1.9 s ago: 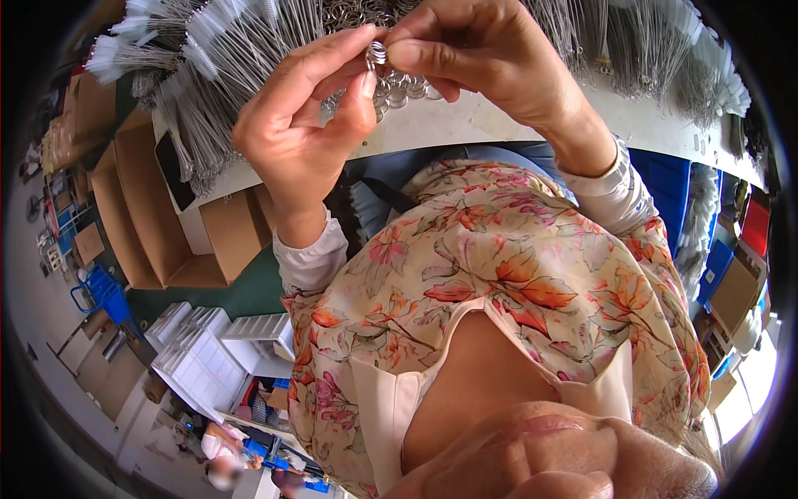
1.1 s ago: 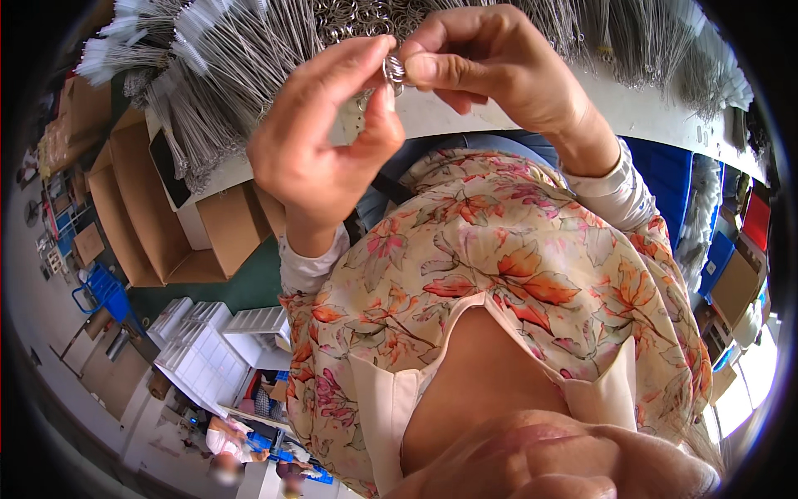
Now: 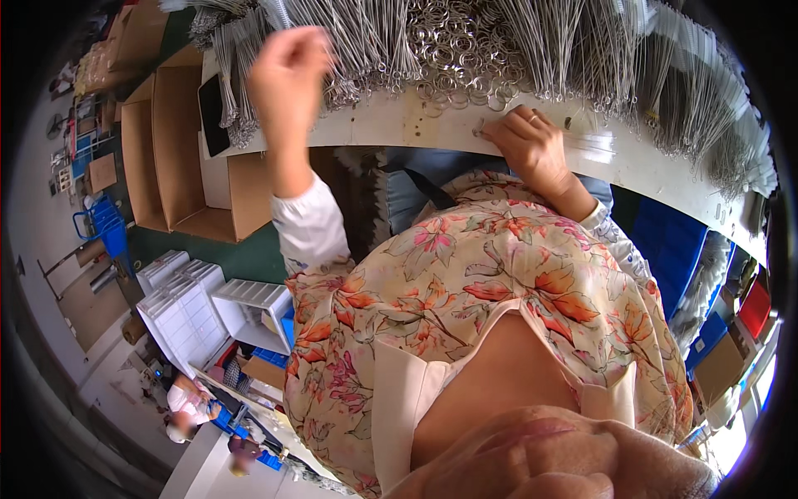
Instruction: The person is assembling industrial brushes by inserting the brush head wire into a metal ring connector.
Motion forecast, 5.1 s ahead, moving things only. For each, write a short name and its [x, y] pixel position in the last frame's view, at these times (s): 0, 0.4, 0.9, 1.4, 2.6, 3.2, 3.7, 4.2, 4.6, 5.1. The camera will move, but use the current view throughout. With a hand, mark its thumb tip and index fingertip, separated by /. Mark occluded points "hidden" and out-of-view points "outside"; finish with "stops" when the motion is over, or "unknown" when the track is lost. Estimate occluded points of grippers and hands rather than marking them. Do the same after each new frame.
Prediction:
white wire brushes on a metal ring: [567, 142] [545, 138] [545, 138] [545, 138] [545, 138] [545, 138] hidden hidden hidden [528, 126]
bunch of white wire brushes: hidden hidden [582, 23] hidden hidden [706, 53] [548, 141] [517, 107] [555, 175] [578, 151]
few white wire brushes: hidden hidden hidden [218, 60] [187, 68] outside [542, 146] hidden hidden hidden
left hand: [331, 45]/[327, 37] [276, 42]/[277, 46] [239, 80]/[231, 82] [227, 72]/[225, 83] [199, 79]/[212, 67] [441, 20]/outside [579, 91]/[586, 66] [561, 192]/[578, 37] [538, 175]/[537, 144] [465, 122]/[460, 119]
right hand: [492, 135]/[490, 129] [518, 21]/[527, 14] outside [696, 64]/[696, 66] unknown

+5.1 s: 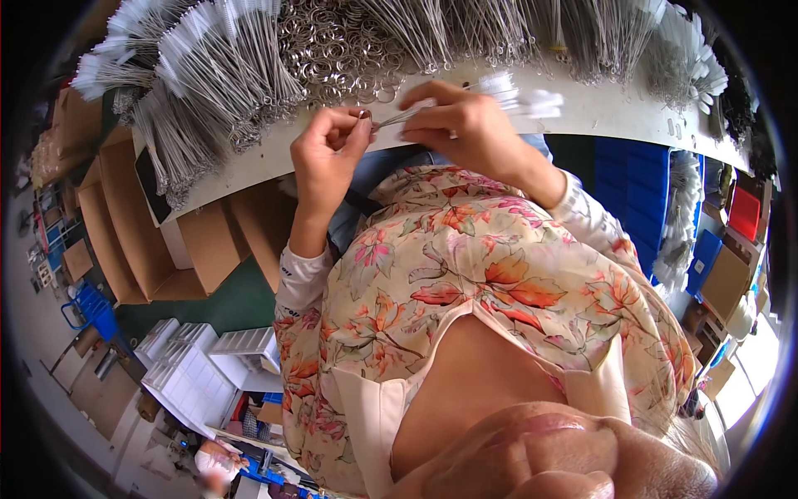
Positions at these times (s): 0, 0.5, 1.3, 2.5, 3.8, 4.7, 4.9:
white wire brushes on a metal ring: [430, 105] [360, 111] [368, 119] [371, 133] [297, 227] hidden hidden
bunch of white wire brushes: [486, 112] [402, 129] [380, 115] [379, 134] [296, 227] hidden hidden
left hand: [365, 121]/[360, 120] [341, 113]/[345, 87] [320, 78]/[329, 34] [331, 84]/[336, 74] [318, 185]/[317, 180] [168, 3]/[167, 9] [178, 2]/[177, 10]
right hand: [421, 132]/[418, 128] [388, 128]/[387, 133] [366, 85]/[363, 83] [370, 90]/[359, 85] [367, 172]/[364, 167] [441, 25]/[429, 16] outside

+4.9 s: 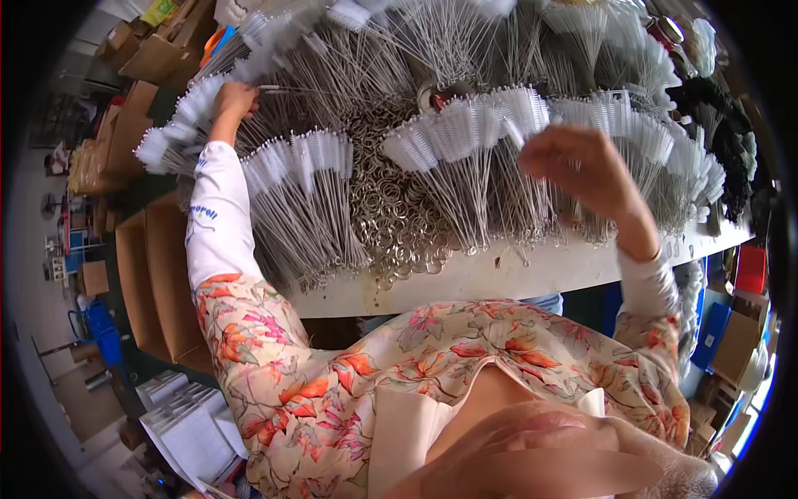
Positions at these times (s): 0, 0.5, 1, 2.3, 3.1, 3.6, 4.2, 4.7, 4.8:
bunch of white wire brushes: hidden hidden hidden hidden [496, 156] [539, 275] [509, 337] [543, 278] [527, 273]
few white wire brushes: [277, 89] [292, 87] [273, 72] [229, 195] [455, 138] hidden hidden hidden hidden
left hand: [257, 89]/[255, 95] [276, 65]/[271, 82] [267, 63]/[265, 68] [244, 210]/[268, 198] [491, 175]/[492, 146] [509, 284]/[518, 274] [485, 333]/[484, 323] [417, 235]/[416, 230] [409, 226]/[403, 222]
right hand: [529, 164]/[521, 153] [400, 38]/[408, 31] outside [673, 70]/[675, 73] [483, 183]/[459, 172] [549, 230]/[536, 226] [492, 321]/[492, 328] [500, 270]/[498, 266] [486, 266]/[482, 261]

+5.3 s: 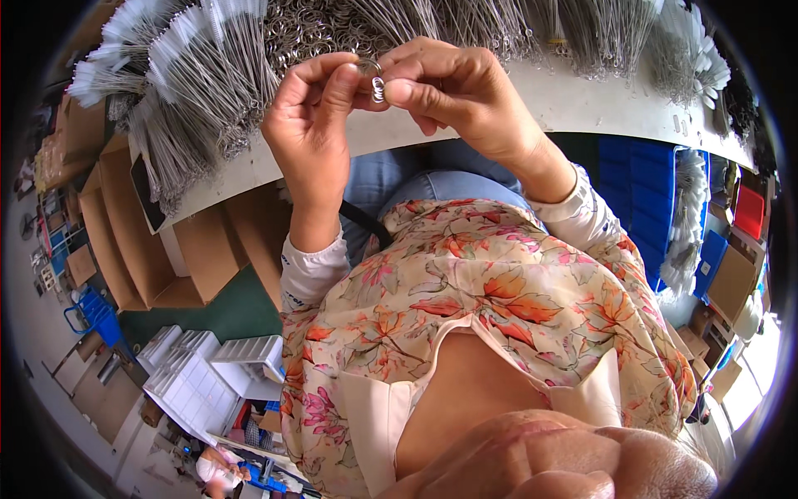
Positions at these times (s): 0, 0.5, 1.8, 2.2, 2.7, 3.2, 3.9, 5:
bunch of white wire brushes: [389, 92] [527, 119] [466, 93] [397, 123] [337, 119] [466, 96] stops
metal ring connector: hidden hidden [347, 118] [337, 120] [322, 105] [380, 124] stops
left hand: [346, 68]/[352, 64] [378, 111]/[377, 100] [350, 135]/[341, 92] [332, 122]/[302, 94] [309, 117]/[301, 80] [164, 130]/[158, 140] [152, 138]/[153, 138] [149, 105]/[157, 91]
right hand: [392, 90]/[378, 91] [478, 126]/[474, 125] [392, 149]/[372, 142] [368, 107]/[358, 112] [342, 123]/[343, 119] [398, 103]/[397, 94] outside unknown

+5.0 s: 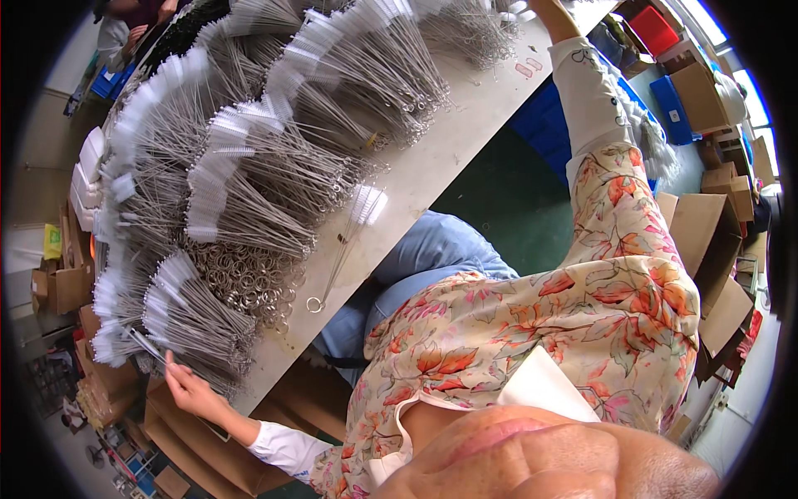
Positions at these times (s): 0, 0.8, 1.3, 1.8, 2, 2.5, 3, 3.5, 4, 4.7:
bunch of white wire brushes: [349, 240] [349, 240] [349, 240] [349, 240] [349, 240] [352, 233] [303, 305] [326, 299] [315, 312] [313, 305]
metal ring connector: [314, 304] [314, 304] [314, 304] [314, 304] [314, 304] [314, 302] [287, 327] [279, 317] [265, 326] [269, 315]
bunch of white wire brushes: hidden [296, 140] [331, 291] [333, 266] [330, 295] [455, 174] [348, 276] [309, 309] [311, 335] [304, 327]
few white wire brushes: [156, 353] [200, 276] [335, 301] hidden hidden hidden hidden hidden hidden hidden
left hand: [169, 364]/[168, 351] [251, 276]/[243, 254] [321, 259]/[307, 251] [353, 324]/[262, 269] [330, 327]/[307, 307] [310, 301]/[306, 305] [275, 326]/[272, 315] [283, 323]/[259, 309] [264, 330]/[243, 319] [267, 314]/[268, 301]
right hand: outside [264, 69]/[249, 87] [293, 204]/[276, 224] [316, 310]/[308, 305] [322, 316]/[324, 312] [404, 210]/[401, 204] [314, 306]/[310, 301] [287, 307]/[294, 312] [280, 323]/[278, 322] [276, 304]/[282, 306]

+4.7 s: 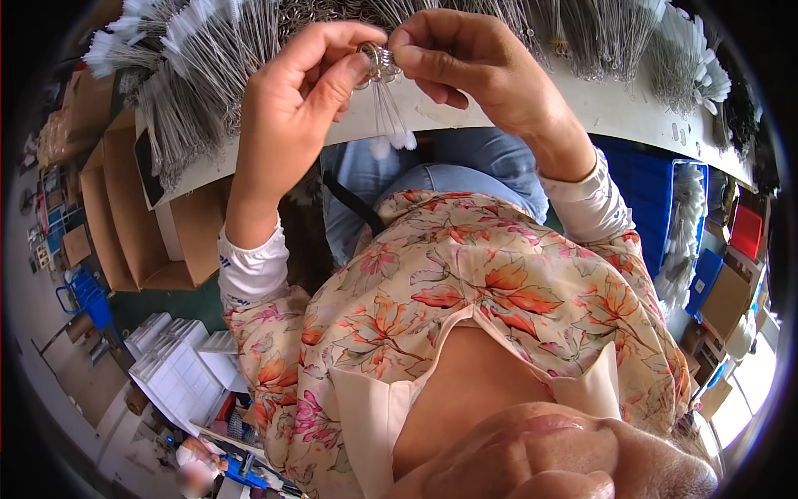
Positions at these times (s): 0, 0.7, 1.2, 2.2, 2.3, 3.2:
bunch of white wire brushes: [389, 106] [342, 124] [271, 209] hidden hidden hidden
metal ring connector: [368, 60] [306, 84] hidden hidden hidden hidden
bunch of white wire brushes: [394, 106] [341, 136] [255, 229] hidden hidden hidden
left hand: [368, 57]/[374, 50] [272, 72]/[294, 60] [203, 161]/[222, 154] [209, 223]/[208, 219] [143, 198]/[142, 192] outside/[172, 6]
right hand: [399, 52]/[392, 64] [320, 97]/[320, 91] [224, 156]/[223, 156] [335, 177]/[338, 177] [322, 152]/[323, 153] outside

